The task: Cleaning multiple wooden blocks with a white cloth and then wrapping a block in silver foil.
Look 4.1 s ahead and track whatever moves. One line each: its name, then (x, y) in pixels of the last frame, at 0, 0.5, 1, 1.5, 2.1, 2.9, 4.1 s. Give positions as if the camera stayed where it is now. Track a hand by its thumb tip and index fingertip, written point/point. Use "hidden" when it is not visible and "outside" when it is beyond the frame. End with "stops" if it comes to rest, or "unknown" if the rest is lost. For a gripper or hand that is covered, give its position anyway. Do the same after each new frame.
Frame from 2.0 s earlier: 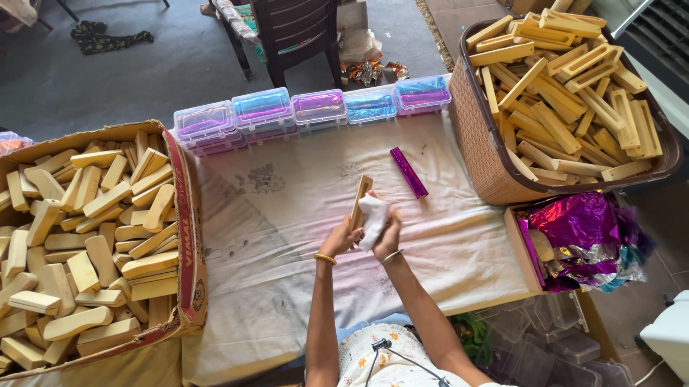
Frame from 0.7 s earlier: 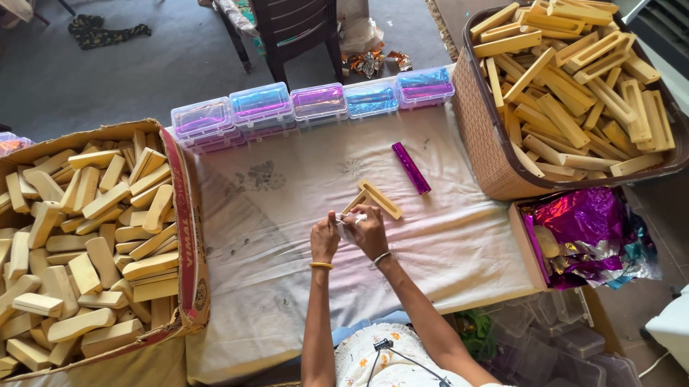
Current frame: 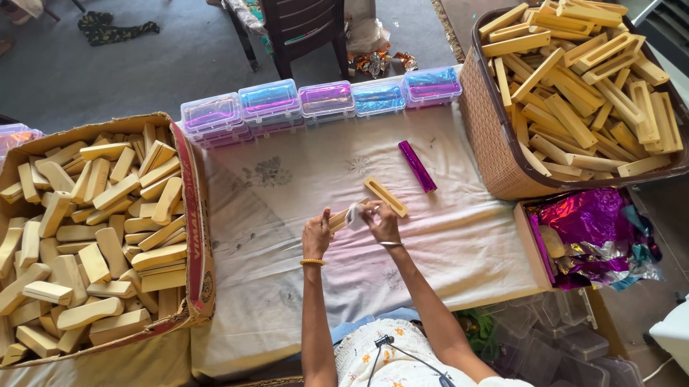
white cloth: (356, 216) (383, 210) (347, 217) (348, 222) (370, 208) (346, 216) (370, 209)
left hand: (328, 207)/(334, 217) (321, 208)/(331, 217) (330, 209)/(341, 225) (329, 209)/(339, 226) (330, 209)/(339, 226) (328, 207)/(338, 231) (340, 212)/(347, 219)
right hand: (360, 214)/(362, 207) (424, 198)/(392, 189) (348, 225)/(352, 218) (345, 230)/(345, 224) (365, 213)/(364, 210) (341, 233)/(338, 219) (379, 205)/(376, 212)

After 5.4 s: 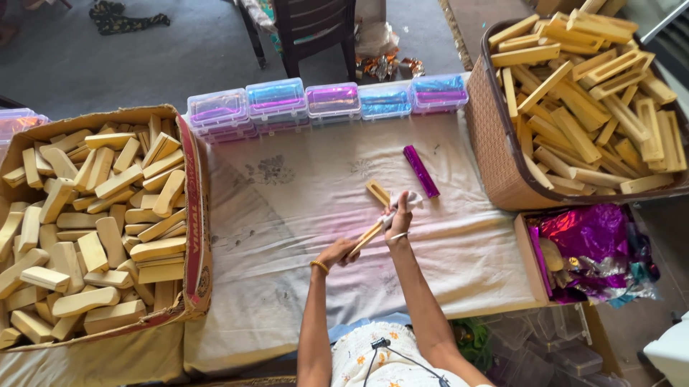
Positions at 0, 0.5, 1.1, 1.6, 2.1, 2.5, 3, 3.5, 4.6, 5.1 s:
white cloth: (401, 206) (401, 210) (354, 209) (392, 206) (379, 213) (390, 224) (379, 218) (379, 212) (355, 232) (371, 229)
grooved wooden block: (371, 232) (371, 219) (360, 199) (383, 223) (380, 209) (374, 203) (378, 216) (377, 228) (366, 237) (347, 232)
left hand: (358, 238)/(355, 256) (361, 227)/(351, 233) (362, 220)/(366, 234) (377, 232)/(371, 241) (373, 225)/(362, 234) (369, 219)/(362, 228) (372, 237)/(368, 242) (372, 232)/(373, 249) (348, 220)/(345, 221) (323, 219)/(326, 226)
right hand: (406, 193)/(395, 203) (416, 198)/(403, 197) (379, 211)/(367, 200) (400, 192)/(409, 189) (401, 202)/(381, 201) (425, 216)/(386, 196) (369, 208)/(372, 212) (384, 199)/(375, 199) (351, 237)/(354, 220) (353, 231)/(363, 213)

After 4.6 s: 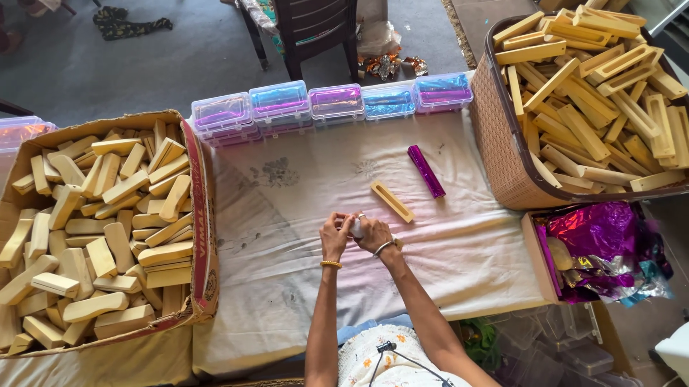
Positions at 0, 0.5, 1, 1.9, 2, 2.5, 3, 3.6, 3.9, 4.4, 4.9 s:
white cloth: (356, 227) (372, 223) (378, 225) (386, 227) (390, 224) (358, 234) (369, 230) (356, 235) (370, 220) (349, 228) (377, 219)
grooved wooden block: (367, 232) (348, 227) (359, 224) (354, 222) (356, 224) (361, 228) stops
left hand: (349, 215)/(346, 216) (324, 214)/(327, 221) (330, 208)/(334, 217) (347, 237)/(337, 225) (346, 238)/(340, 227) (342, 238)/(345, 233) (341, 237)/(344, 234) (339, 233)/(344, 233) (339, 232)/(347, 234) (336, 233)/(335, 228) (337, 233)/(345, 232)
right hand: (352, 232)/(355, 215) (354, 226)/(363, 208) (385, 200)/(383, 215) (393, 222)/(390, 219) (393, 217)/(394, 215) (361, 241)/(355, 234) (381, 236)/(375, 218) (346, 247)/(346, 231) (384, 221)/(380, 218) (344, 243)/(336, 227) (358, 235)/(363, 212)

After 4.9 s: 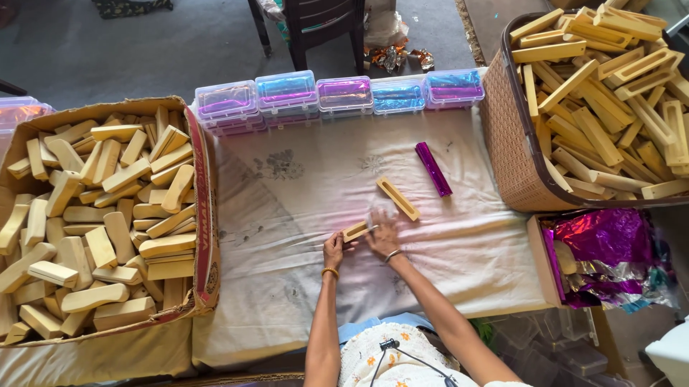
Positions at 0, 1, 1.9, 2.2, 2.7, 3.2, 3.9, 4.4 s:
white cloth: (381, 215) (348, 211) (365, 228) (371, 225) (385, 222) (374, 224) (380, 225) (367, 218)
grooved wooden block: (364, 227) (363, 217) (362, 226) (367, 223) (371, 218) (366, 225) (362, 227) (352, 215)
left hand: (340, 229)/(348, 228) (345, 220)/(343, 211) (354, 220)/(349, 214) (358, 218)/(356, 208) (356, 214)/(355, 200) (351, 213)/(346, 199) (344, 214)/(345, 211) (335, 207)/(338, 202)
right hand: (361, 231)/(367, 208) (349, 219)/(342, 208) (363, 229)/(362, 215) (369, 226)/(368, 214) (385, 227)/(382, 214) (372, 230)/(374, 215) (378, 232)/(380, 215) (366, 217)/(365, 207)

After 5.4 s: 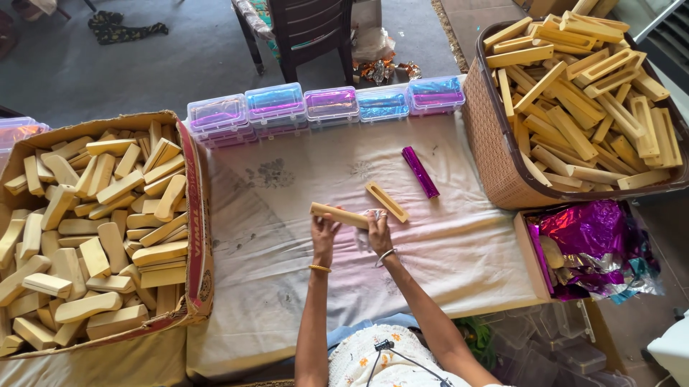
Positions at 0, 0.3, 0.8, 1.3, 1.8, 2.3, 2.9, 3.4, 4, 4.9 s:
white cloth: (367, 231) (372, 206) (373, 212) (374, 217) (361, 230) (355, 224) (367, 233) (373, 227) (358, 249) (334, 243)
grooved wooden block: (340, 216) (331, 221) (359, 239) (341, 225) (350, 232) (348, 230) (354, 234) (355, 231) (342, 230) (327, 228)
left hand: (328, 213)/(329, 206) (329, 216)/(337, 214) (371, 250)/(356, 242) (340, 217)/(347, 211) (348, 222)/(357, 221) (345, 221)/(355, 222) (354, 226)/(362, 227) (353, 223)/(360, 223) (337, 222)/(344, 222) (317, 222)/(331, 217)
right hand: (373, 211)/(370, 215) (376, 209)/(377, 200) (368, 219)/(368, 220) (385, 208)/(384, 209) (356, 233)/(362, 222) (352, 225)/(357, 219) (357, 229)/(359, 223) (364, 217)/(366, 211) (348, 247)/(346, 241) (342, 243)/(343, 236)

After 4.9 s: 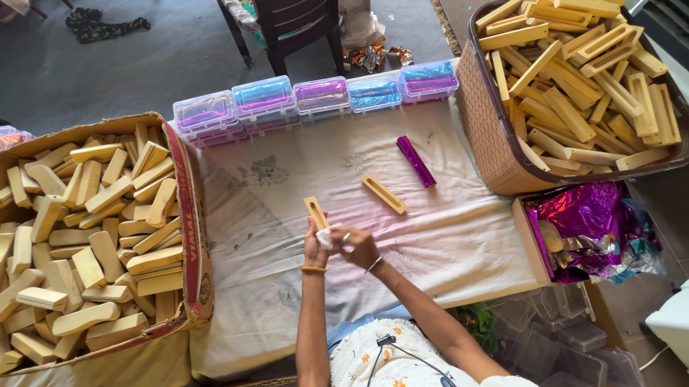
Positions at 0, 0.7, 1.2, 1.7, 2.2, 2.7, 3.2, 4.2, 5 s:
white cloth: (326, 238) (324, 239) (342, 203) (334, 218) (357, 202) (362, 203) (336, 220) (381, 206) (364, 236)
grooved wooden block: (320, 223) (313, 229) (337, 229) (333, 217) (350, 223) (340, 221) (316, 218) (327, 237) (310, 218)
grooved wooden block: (383, 193) (383, 193) (383, 193) (383, 193) (383, 193) (383, 193) (383, 193) (385, 196) (348, 228)
left hand: (309, 217)/(323, 211) (301, 224)/(315, 216) (324, 217)/(340, 212) (317, 217)/(329, 209) (360, 236)/(349, 213) (340, 219)/(342, 214) (315, 221)/(317, 217) (326, 235)/(314, 232) (347, 229)/(348, 227)
right hand: (334, 236)/(334, 230) (319, 256)/(318, 234) (326, 231)/(335, 199) (325, 249)/(327, 219) (351, 203)/(350, 196) (377, 196)/(369, 203) (343, 236)/(331, 226) (382, 208)/(381, 195) (357, 230)/(356, 228)

